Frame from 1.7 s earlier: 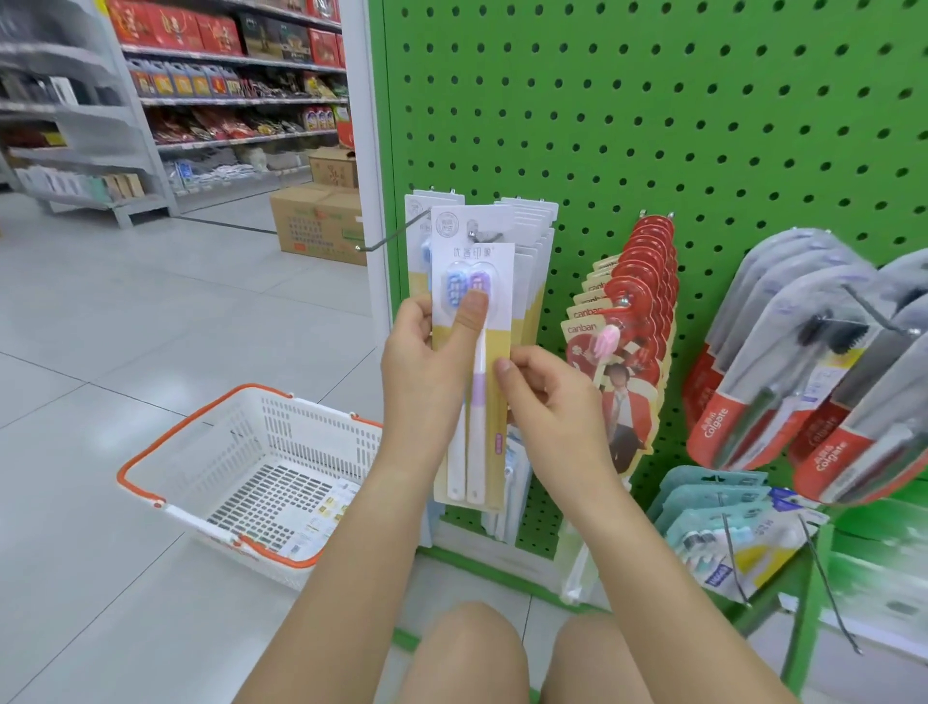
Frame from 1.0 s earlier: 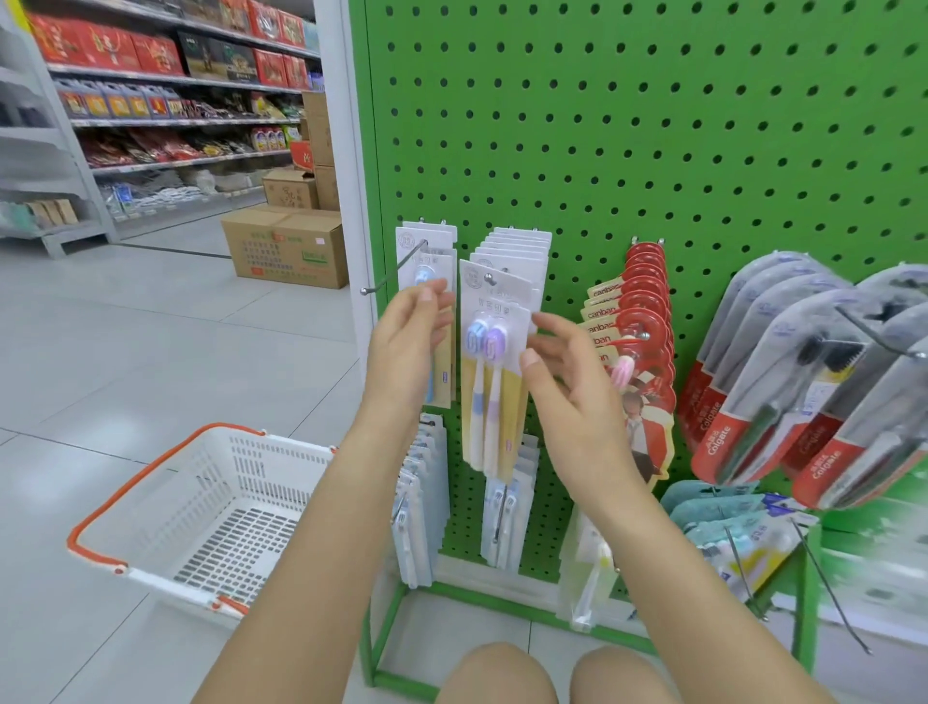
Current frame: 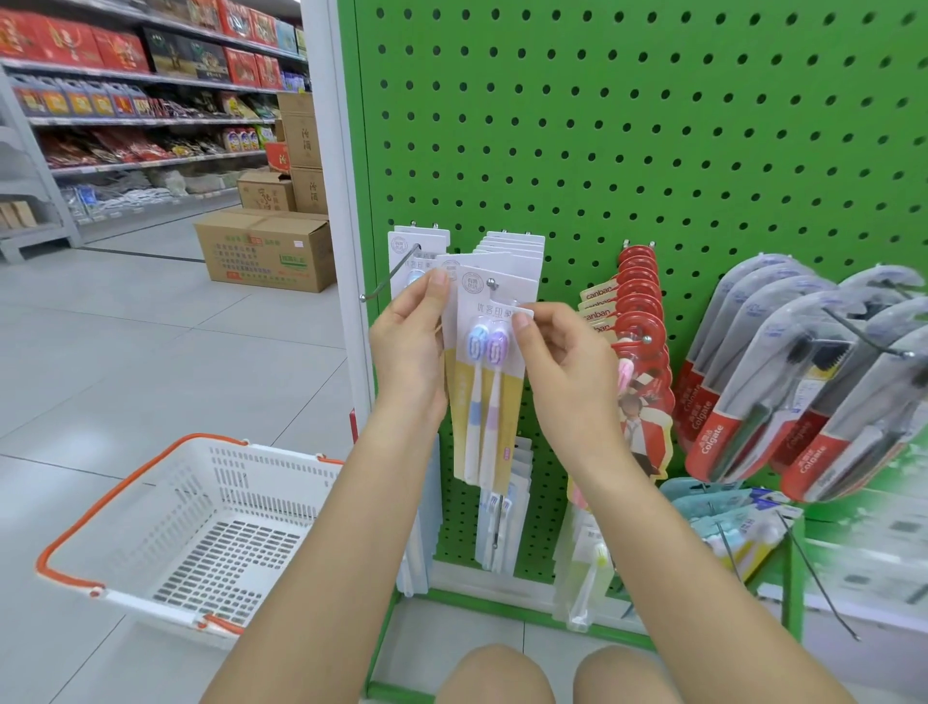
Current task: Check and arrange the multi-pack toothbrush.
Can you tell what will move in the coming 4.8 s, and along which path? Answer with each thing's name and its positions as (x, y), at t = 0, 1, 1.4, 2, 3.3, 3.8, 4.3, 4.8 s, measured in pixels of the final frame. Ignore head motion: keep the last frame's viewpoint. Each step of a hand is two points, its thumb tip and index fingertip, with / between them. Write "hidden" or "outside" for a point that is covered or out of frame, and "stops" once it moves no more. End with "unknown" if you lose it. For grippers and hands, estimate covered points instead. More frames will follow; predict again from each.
blue and purple toothbrush twin pack: (487, 382) (473, 366) stops
blue and purple toothbrush twin pack: (452, 363) (404, 543) (518, 615) outside outside outside (567, 687) (535, 641)
left hand: (445, 282)/(452, 276) (333, 401)/(345, 400) (454, 475)/(492, 485) (575, 632)/(574, 606) (564, 615)/(555, 592) (519, 607)/(525, 601) (521, 617)/(485, 577) (548, 650)/(556, 621)
right hand: (518, 311)/(506, 312) (419, 505)/(415, 529) (533, 544)/(516, 570) (614, 687)/(593, 668) (629, 686)/(599, 663) outside outside/(584, 679) outside/(565, 675)

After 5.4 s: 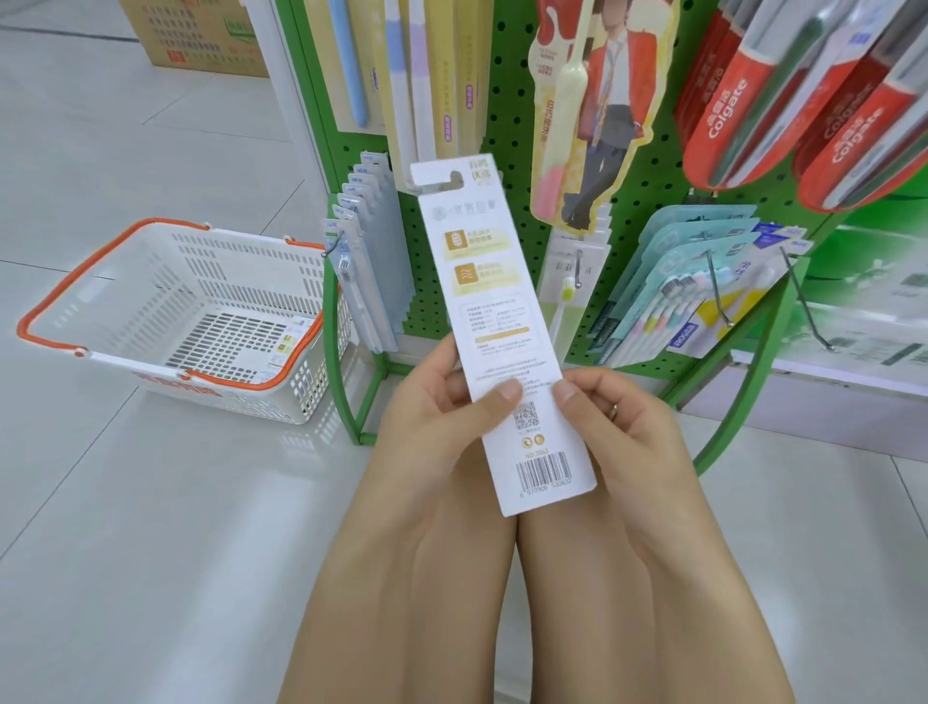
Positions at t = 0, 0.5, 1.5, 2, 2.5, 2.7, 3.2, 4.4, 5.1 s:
blue and purple toothbrush twin pack: (412, 46) (412, 46) (412, 46) (412, 46) (412, 46) (412, 46) (440, 103) (434, 86) (419, 55)
blue and purple toothbrush twin pack: (500, 334) (510, 309) (473, 323) (504, 191) (378, 92) outside outside outside hidden
left hand: (523, 390)/(517, 331) (549, 449)/(544, 374) (462, 279)/(489, 284) (482, 168)/(518, 187) outside outside outside outside outside
right hand: (562, 388)/(537, 387) (564, 379)/(546, 381) (545, 379)/(555, 338) (511, 261)/(476, 229) (438, 145)/(388, 137) (402, 15)/outside outside outside outside

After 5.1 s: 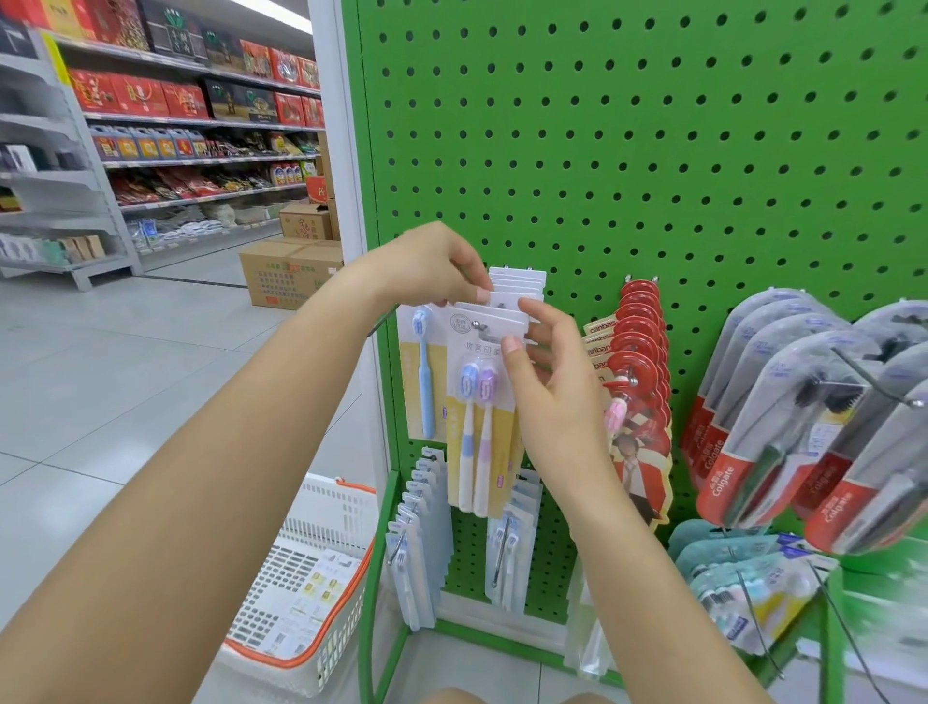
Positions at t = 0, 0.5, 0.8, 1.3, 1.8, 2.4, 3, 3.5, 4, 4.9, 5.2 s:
blue and purple toothbrush twin pack: (480, 414) (478, 423) (483, 411) (479, 390) stops
blue and purple toothbrush twin pack: hidden (443, 406) (422, 386) (393, 430) (528, 681) outside outside outside outside outside (558, 702)
left hand: (491, 299)/(493, 297) (467, 279)/(465, 283) (405, 265)/(416, 269) (360, 231)/(372, 216) (470, 497)/(492, 504) (518, 652)/(537, 641) (523, 647)/(487, 629) (521, 629)/(502, 630) (552, 684)/(559, 664) outside outside
right hand: (507, 332)/(515, 291) (504, 335)/(516, 291) (506, 341)/(536, 285) (477, 452)/(489, 400) (544, 627)/(519, 646) (563, 671)/(541, 689) (549, 683)/(540, 663) outside/(529, 653) (580, 672)/(577, 631) (602, 620)/(609, 607) (584, 615)/(599, 594)

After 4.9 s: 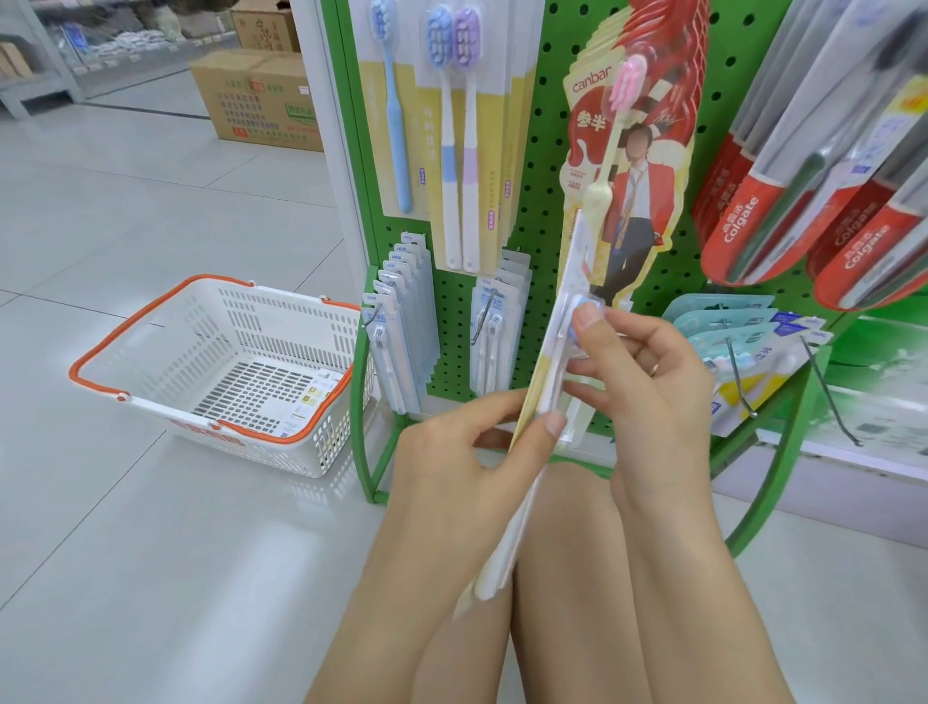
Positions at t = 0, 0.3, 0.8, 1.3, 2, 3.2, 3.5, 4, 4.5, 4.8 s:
blue and purple toothbrush twin pack: (536, 406) (528, 405) (512, 400) (486, 379) (505, 419) (477, 438) (490, 362) (427, 183) outside (360, 16)
left hand: (557, 418)/(566, 407) (530, 430)/(545, 433) (495, 415)/(501, 407) (521, 415)/(517, 403) (514, 420)/(534, 413) (433, 308)/(490, 316) (505, 240)/(478, 266) outside outside outside
right hand: (583, 307)/(592, 311) (564, 325)/(582, 313) (532, 432)/(519, 424) (496, 449)/(498, 433) (532, 455)/(524, 444) (523, 437)/(493, 408) (499, 300)/(469, 290) (459, 83)/(435, 99) outside outside

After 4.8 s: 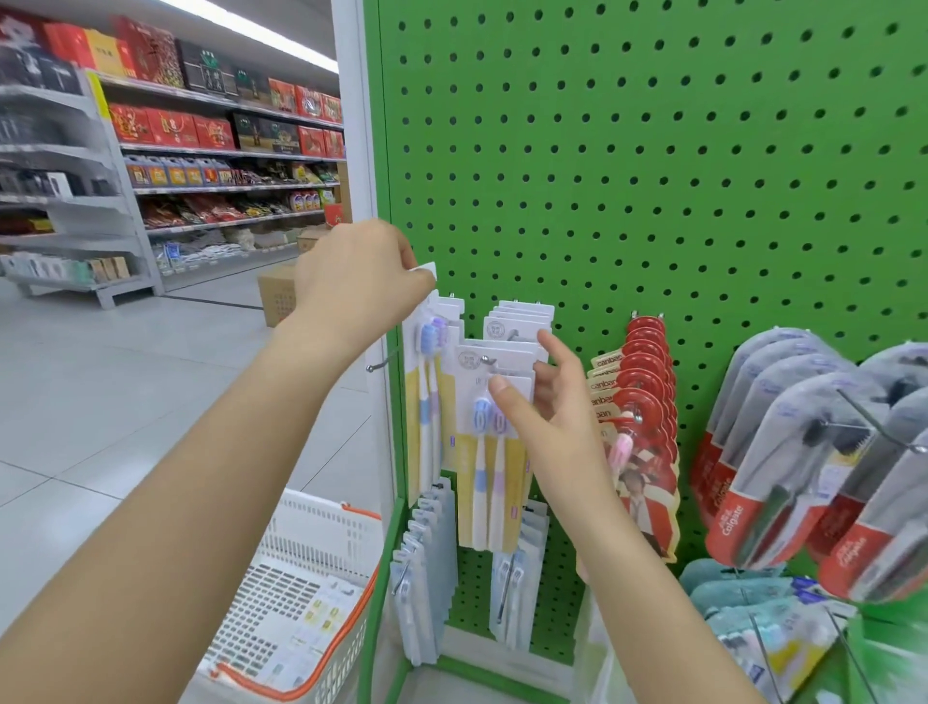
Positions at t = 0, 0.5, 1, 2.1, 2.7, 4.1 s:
blue and purple toothbrush twin pack: (492, 447) (486, 452) (493, 453) (488, 455) (490, 455) (492, 520)
blue and purple toothbrush twin pack: (422, 392) (454, 430) hidden hidden hidden hidden
orange and gray toothbrush twin pack: hidden hidden hidden hidden (413, 432) outside
left hand: (415, 271)/(416, 275) (483, 320)/(481, 321) (511, 331)/(508, 330) (492, 311)/(489, 315) (397, 300)/(401, 311) outside
right hand: (493, 373)/(536, 321) (505, 367)/(541, 322) (512, 370)/(546, 323) (512, 373)/(543, 320) (505, 402)/(538, 329) outside

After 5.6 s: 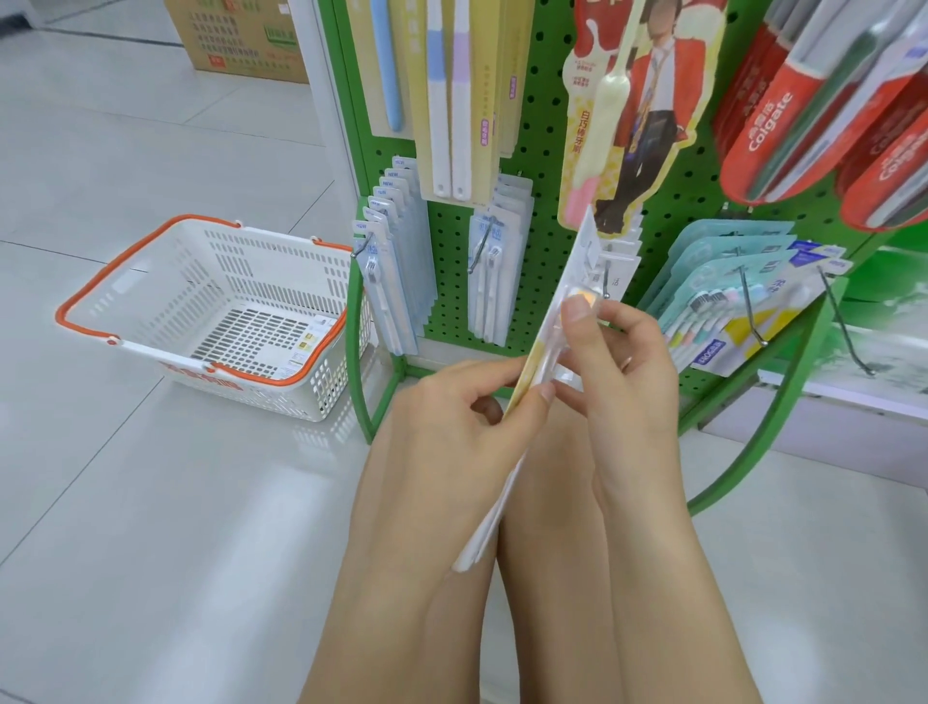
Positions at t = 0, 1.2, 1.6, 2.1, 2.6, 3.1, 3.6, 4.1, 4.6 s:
orange and gray toothbrush twin pack: (534, 385) (508, 352) (509, 358) (508, 339) (484, 326) (467, 334) (464, 323) (508, 218) (502, 137)
left hand: (556, 379)/(572, 351) (480, 377)/(492, 362) (480, 393)/(480, 349) (526, 382)/(510, 323) (471, 370)/(504, 343) (493, 365)/(487, 330) (450, 286)/(482, 268) (527, 215)/(516, 134) outside
right hand: (564, 288)/(581, 297) (536, 385)/(517, 372) (544, 391)/(520, 372) (541, 389)/(516, 353) (511, 412)/(521, 364) (505, 423)/(506, 387) (509, 406)/(502, 366) (489, 178)/(501, 106) (539, 73)/(499, 29)

